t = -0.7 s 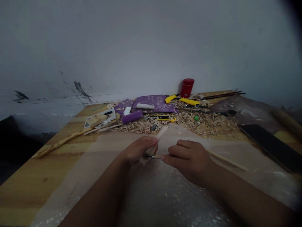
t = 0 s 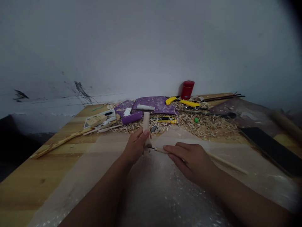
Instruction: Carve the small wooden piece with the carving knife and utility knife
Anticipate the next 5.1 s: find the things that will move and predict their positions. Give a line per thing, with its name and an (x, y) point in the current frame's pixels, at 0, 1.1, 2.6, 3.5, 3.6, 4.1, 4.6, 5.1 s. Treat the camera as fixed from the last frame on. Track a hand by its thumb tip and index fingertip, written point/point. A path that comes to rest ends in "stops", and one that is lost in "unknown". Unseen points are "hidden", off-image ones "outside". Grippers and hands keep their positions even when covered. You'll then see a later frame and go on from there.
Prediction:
small wooden spoon blank: (147, 131) (145, 131) (143, 144) (156, 146) (159, 146) (166, 137) (152, 135) (154, 138)
wooden-handled carving knife: (164, 151) (163, 150) (158, 159) (166, 142) (169, 142) (171, 133) (177, 136) (177, 140)
left hand: (148, 130)/(151, 138) (143, 127)/(151, 130) (148, 132)/(148, 145) (158, 140)/(158, 136) (161, 143)/(162, 140) (169, 149)/(169, 140) (151, 133)/(161, 132) (160, 145)/(159, 145)
right hand: (172, 156)/(163, 149) (173, 158)/(162, 151) (169, 163)/(159, 157) (171, 147)/(165, 140) (171, 146)/(166, 139) (172, 143)/(169, 130) (179, 140)/(173, 137) (185, 145)/(176, 138)

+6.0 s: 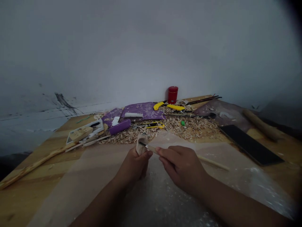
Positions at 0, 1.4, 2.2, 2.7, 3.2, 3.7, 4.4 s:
small wooden spoon blank: (141, 147) (141, 146) (143, 150) (141, 142) (143, 141) (142, 145) (131, 140)
wooden-handled carving knife: (157, 152) (161, 146) (162, 148) (163, 141) (162, 143) (168, 132) (165, 140)
left hand: (152, 150)/(146, 158) (149, 149)/(148, 151) (150, 159)/(145, 157) (144, 149)/(144, 149) (138, 148)/(138, 142) (136, 147)/(134, 144) (135, 141)/(142, 145)
right hand: (164, 159)/(156, 151) (165, 150)/(157, 144) (168, 153)/(161, 151) (169, 145)/(164, 140) (167, 145)/(162, 144) (171, 136)/(166, 129) (161, 144)/(157, 143)

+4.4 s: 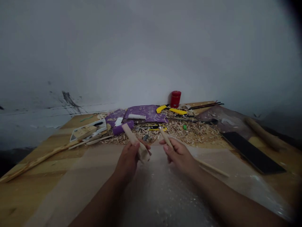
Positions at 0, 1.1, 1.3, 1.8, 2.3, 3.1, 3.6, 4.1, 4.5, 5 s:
small wooden spoon blank: (135, 141) (137, 146) (135, 146) (126, 143) (135, 145) (130, 145) (126, 145) (134, 148) (139, 150) (137, 148)
wooden-handled carving knife: (168, 143) (154, 173) (153, 172) (148, 172) (155, 169) (149, 171) (149, 167) (154, 175) (153, 175) (151, 175)
left hand: (139, 141)/(146, 146) (138, 150)/(142, 162) (138, 149)/(140, 160) (127, 143)/(135, 153) (136, 147)/(139, 161) (129, 143)/(136, 152) (126, 142)/(134, 153) unknown
right hand: (164, 146)/(160, 145) (161, 178)/(154, 173) (161, 177)/(155, 174) (156, 181)/(149, 171) (162, 171)/(156, 170) (156, 176)/(151, 172) (155, 173)/(150, 169) (161, 177)/(157, 177) (160, 179)/(155, 177) (158, 179)/(153, 179)

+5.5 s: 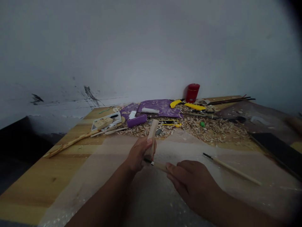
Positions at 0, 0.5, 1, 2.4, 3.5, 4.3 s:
small wooden spoon blank: (151, 141) (145, 137) (135, 133) (147, 136) (152, 137) (146, 135)
wooden-handled carving knife: (164, 168) (162, 167) (167, 158) (164, 166) (170, 162) (166, 160)
left hand: (151, 139)/(153, 152) (144, 136)/(150, 146) (135, 129)/(145, 140) (143, 131)/(153, 144) (152, 136)/(156, 148) (144, 130)/(153, 142)
right hand: (173, 176)/(166, 170) (171, 175)/(164, 168) (172, 160)/(168, 161) (173, 173)/(167, 166) (178, 169)/(172, 167) (175, 167)/(171, 166)

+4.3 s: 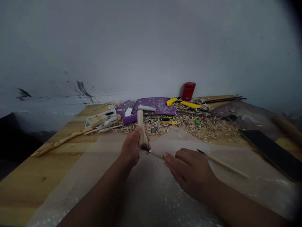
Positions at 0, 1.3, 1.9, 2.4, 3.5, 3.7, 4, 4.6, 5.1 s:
small wooden spoon blank: (142, 132) (147, 133) (156, 142) (152, 141) (151, 140) (148, 138) (145, 136) (152, 144) (153, 150)
wooden-handled carving knife: (161, 156) (164, 157) (165, 161) (165, 156) (165, 158) (164, 156) (163, 158) (164, 160) (164, 162)
left hand: (139, 127)/(148, 139) (144, 129)/(151, 142) (158, 138)/(157, 155) (151, 133)/(155, 149) (150, 132)/(155, 147) (147, 130)/(154, 143) (142, 127)/(151, 140) (153, 135)/(155, 151) (159, 140)/(157, 157)
right hand: (170, 164)/(166, 163) (171, 159)/(163, 158) (172, 163)/(164, 166) (173, 159)/(165, 157) (174, 161)/(165, 160) (173, 160)/(165, 158) (172, 166)/(165, 158) (173, 164)/(170, 166) (173, 166)/(169, 169)

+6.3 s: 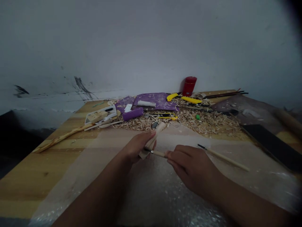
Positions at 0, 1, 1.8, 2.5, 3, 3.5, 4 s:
small wooden spoon blank: (151, 142) (157, 148) (162, 132) (149, 127) (148, 131) (156, 133) (154, 132)
wooden-handled carving knife: (164, 155) (185, 125) (186, 124) (178, 137) (175, 136) (176, 138) (170, 139)
left hand: (155, 130)/(154, 147) (162, 145)/(158, 156) (160, 139)/(160, 125) (156, 130)/(155, 123) (158, 133)/(158, 136) (165, 139)/(159, 142) (165, 134)/(161, 141)
right hand: (172, 159)/(168, 162) (179, 131)/(175, 123) (179, 127)/(176, 130) (178, 142)/(173, 132) (182, 144)/(173, 135) (184, 146)/(173, 140) (177, 148)/(168, 138)

